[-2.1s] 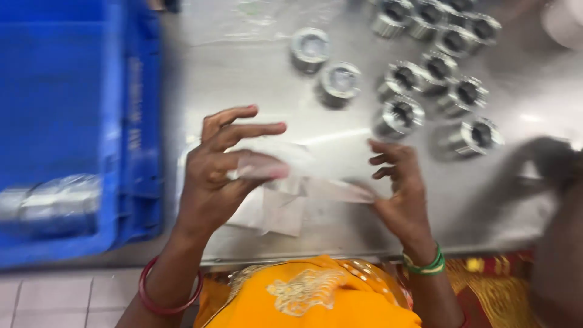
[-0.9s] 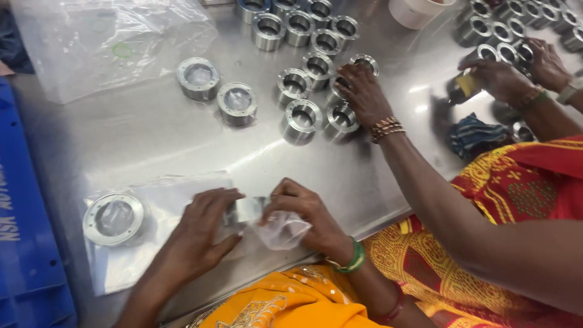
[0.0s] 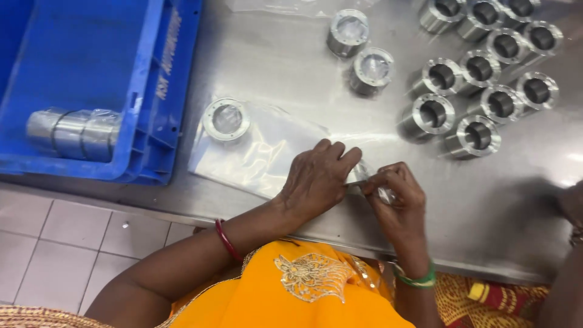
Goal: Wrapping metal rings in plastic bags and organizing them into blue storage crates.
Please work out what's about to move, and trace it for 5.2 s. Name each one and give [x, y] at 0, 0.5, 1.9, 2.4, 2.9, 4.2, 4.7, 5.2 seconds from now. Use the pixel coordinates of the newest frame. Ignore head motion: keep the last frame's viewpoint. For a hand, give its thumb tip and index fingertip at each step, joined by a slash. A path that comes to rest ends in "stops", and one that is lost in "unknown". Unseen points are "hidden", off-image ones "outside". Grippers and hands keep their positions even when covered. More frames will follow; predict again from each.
steel ring: [356, 174] [367, 183] [359, 188] [315, 59] stops
steel ring: [428, 116] [428, 116] [428, 116] [434, 88] [381, 158] [361, 159] [357, 150] [360, 116]
clear plastic bag: [372, 184] [375, 188] [362, 193] [321, 59] hidden hidden hidden hidden
clear plastic bag: hidden hidden hidden [298, 152] [298, 166] [364, 161] [358, 150] [362, 113]
left hand: [346, 177]/[353, 164] [351, 177]/[361, 167] [351, 214]/[343, 179] [307, 171]/[303, 169] [319, 168]/[313, 167] [360, 180]/[351, 151] [333, 204]/[330, 168] [312, 194]/[298, 189]
right hand: [365, 192]/[368, 186] [370, 194]/[387, 164] [356, 171]/[368, 154] [406, 87]/[434, 68] [356, 167]/[395, 137] [360, 198]/[363, 174] [362, 129]/[367, 126] [422, 176]/[469, 155]

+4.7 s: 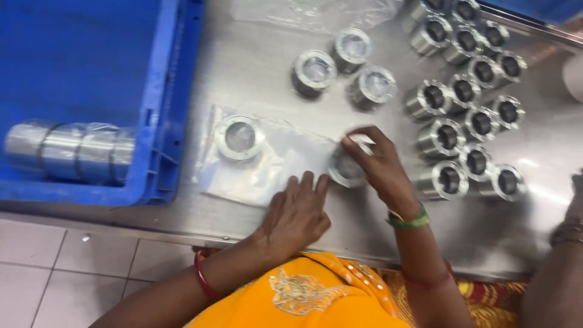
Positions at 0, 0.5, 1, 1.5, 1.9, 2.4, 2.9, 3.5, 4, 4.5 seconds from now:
steel ring: [350, 162] [313, 68] stops
steel ring: [444, 180] [434, 181] [328, 197] [333, 188] [335, 182] [374, 196] [339, 101] stops
steel ring: hidden hidden [426, 181] [426, 181] [426, 181] [426, 181] [389, 187] [348, 193] [352, 186] [355, 179]
clear plastic bag: [350, 162] [354, 126] hidden hidden hidden hidden hidden hidden hidden hidden
clear plastic bag: hidden [289, 185] [297, 193] [315, 164] [338, 210] [375, 196] [339, 99] hidden hidden hidden
clear plastic bag: hidden hidden hidden hidden hidden hidden [283, 185] [290, 188] [316, 165] [345, 197]
left hand: [326, 215]/[322, 179] [305, 206]/[290, 201] [306, 182]/[301, 183] [346, 179]/[342, 173] [330, 195]/[323, 171] [338, 231]/[326, 186] [293, 206]/[291, 206] [305, 189]/[297, 189] [336, 169]/[332, 165] [343, 191]/[335, 168]
right hand: [352, 141]/[355, 138] [404, 185]/[445, 165] [319, 207]/[344, 164] [313, 193]/[331, 164] [346, 210]/[342, 208] [381, 187]/[390, 172] [377, 126]/[392, 118] [328, 201]/[356, 163] [305, 189]/[327, 158] [347, 206]/[340, 201]

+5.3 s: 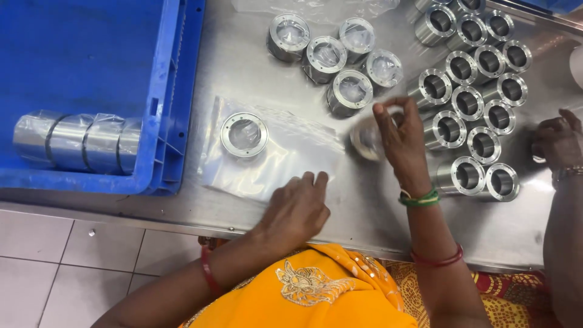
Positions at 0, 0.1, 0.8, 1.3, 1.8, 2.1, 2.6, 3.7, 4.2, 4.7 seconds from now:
steel ring: [372, 137] [357, 69] stops
steel ring: [444, 129] [444, 129] [386, 186] [363, 181] [339, 175] [368, 175] [399, 153] [369, 107] stops
steel ring: [463, 176] [463, 176] [463, 176] [463, 176] [463, 176] [463, 176] [463, 176] [320, 187] [341, 185] [360, 184]
clear plastic bag: [372, 137] [371, 122] hidden hidden hidden hidden hidden hidden hidden hidden
clear plastic bag: hidden hidden [305, 186] [310, 185] [358, 200] [367, 175] [399, 153] [371, 105] hidden hidden
clear plastic bag: hidden hidden hidden hidden hidden hidden hidden [299, 187] [359, 177] [357, 210]
left hand: [321, 210]/[318, 185] [311, 199]/[306, 192] [317, 184]/[308, 185] [319, 159]/[307, 158] [331, 195]/[329, 164] [373, 195]/[356, 157] [320, 228]/[325, 183] [305, 173]/[296, 175] [368, 164]/[365, 169] [355, 201]/[347, 172]
right hand: [378, 109]/[388, 107] [389, 101]/[408, 89] [356, 192]/[383, 161] [319, 182]/[329, 152] [345, 198]/[349, 192] [349, 209]/[367, 181] [409, 154]/[404, 146] [320, 184]/[336, 163] [330, 201]/[343, 182] [364, 201]/[366, 194]

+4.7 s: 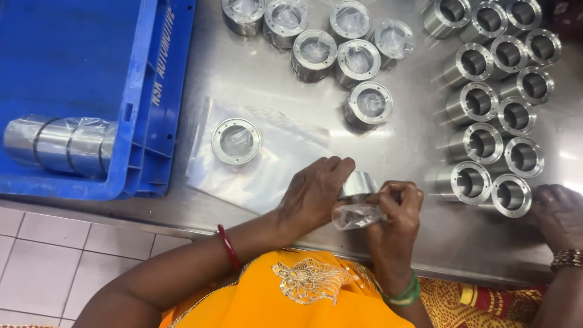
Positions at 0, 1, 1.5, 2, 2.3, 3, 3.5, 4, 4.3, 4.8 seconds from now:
steel ring: [357, 186] [411, 136] stops
steel ring: [465, 182] [416, 195] [395, 200] [318, 224] [350, 205] [332, 203] [338, 189] [380, 211] [424, 173] [403, 103]
steel ring: [478, 144] [478, 144] [478, 144] [478, 144] [478, 144] [478, 144] [478, 144] [478, 144] [478, 144] [460, 151]
clear plastic bag: [357, 211] [413, 133] hidden hidden hidden hidden hidden hidden hidden hidden
clear plastic bag: hidden [297, 168] [303, 189] [305, 181] [309, 199] [317, 196] [356, 216] [388, 210] [433, 171] [406, 98]
left hand: [354, 202]/[346, 172] [305, 205]/[302, 203] [318, 197]/[306, 185] [314, 183]/[306, 181] [311, 188]/[305, 188] [325, 173]/[311, 172] [322, 218]/[328, 180] [367, 224]/[357, 205] [321, 239]/[320, 192] [296, 214]/[293, 213]
right hand: [363, 203]/[365, 196] [440, 135]/[461, 121] [362, 201]/[399, 169] [306, 242]/[331, 184] [334, 216]/[363, 179] [321, 200]/[341, 166] [346, 211]/[350, 209] [369, 212]/[406, 188] [436, 155]/[454, 150] [461, 117]/[515, 93]

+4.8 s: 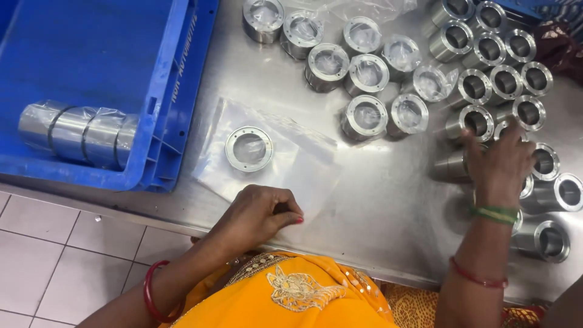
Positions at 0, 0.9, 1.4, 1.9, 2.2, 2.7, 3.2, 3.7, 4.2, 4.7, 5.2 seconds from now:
steel ring: [458, 166] [329, 194] [346, 189] [385, 208] [397, 217] [437, 151] stops
steel ring: [512, 221] [512, 221] [512, 221] [512, 221] [512, 221] [496, 213] [344, 211] [350, 211] [327, 204] [339, 193] [364, 197]
clear plastic bag: [296, 187] [316, 198] [362, 200] [384, 210] [397, 217] [438, 149] hidden hidden hidden hidden hidden
clear plastic bag: hidden hidden hidden hidden hidden [300, 192] [302, 203] [301, 203] [322, 190] [370, 205] [364, 197]
left hand: [300, 215]/[297, 215] [320, 182]/[307, 178] [326, 206]/[336, 170] [381, 235]/[367, 211] [323, 248]/[323, 204] [310, 218]/[305, 216] [313, 205]/[305, 200] [315, 201]/[308, 201] [319, 183]/[307, 184] [326, 217]/[336, 183] [365, 216]/[348, 195]
right hand: [459, 135]/[509, 117] [337, 188]/[351, 169] [356, 212]/[362, 203] [365, 223]/[385, 201] [391, 199]/[396, 200] [459, 201]/[523, 199] [323, 231]/[368, 180] [328, 232]/[370, 184] [326, 211]/[355, 178] [353, 208]/[355, 199] [342, 224]/[371, 192]

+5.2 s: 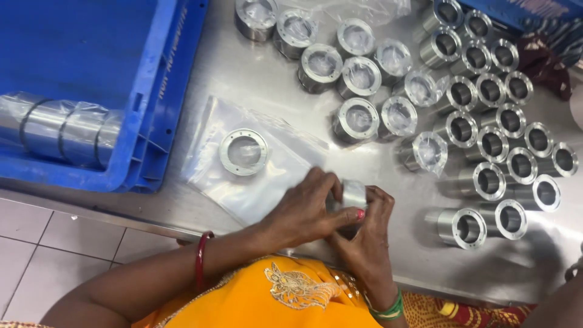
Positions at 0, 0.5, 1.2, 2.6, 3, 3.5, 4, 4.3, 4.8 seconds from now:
steel ring: [353, 198] [372, 81] stops
steel ring: [461, 228] [461, 228] [455, 223] [319, 191] [347, 187] [382, 181] [404, 115] stops
steel ring: [483, 182] [483, 182] [483, 182] [483, 182] [483, 182] [483, 182] [483, 182] [469, 181] [396, 215]
clear plastic bag: [353, 198] [372, 81] [372, 75] hidden hidden hidden hidden hidden hidden
clear plastic bag: hidden hidden [292, 215] [343, 209] [349, 187] [383, 180] [402, 113] hidden hidden
clear plastic bag: hidden hidden hidden hidden hidden hidden [286, 190] [293, 187] [296, 204]
left hand: [353, 216]/[336, 195] [297, 228]/[294, 203] [306, 210]/[295, 209] [309, 212]/[312, 172] [351, 212]/[342, 163] [309, 240]/[312, 194] [283, 218]/[279, 212] [291, 226]/[281, 216] [298, 218]/[297, 214]
right hand: [329, 224]/[359, 192] [382, 73]/[389, 62] [428, 218]/[474, 218] [331, 214]/[337, 208] [332, 218]/[345, 190] [385, 164]/[396, 152] [450, 120]/[475, 116] [433, 178]/[487, 166] [373, 240]/[443, 194]

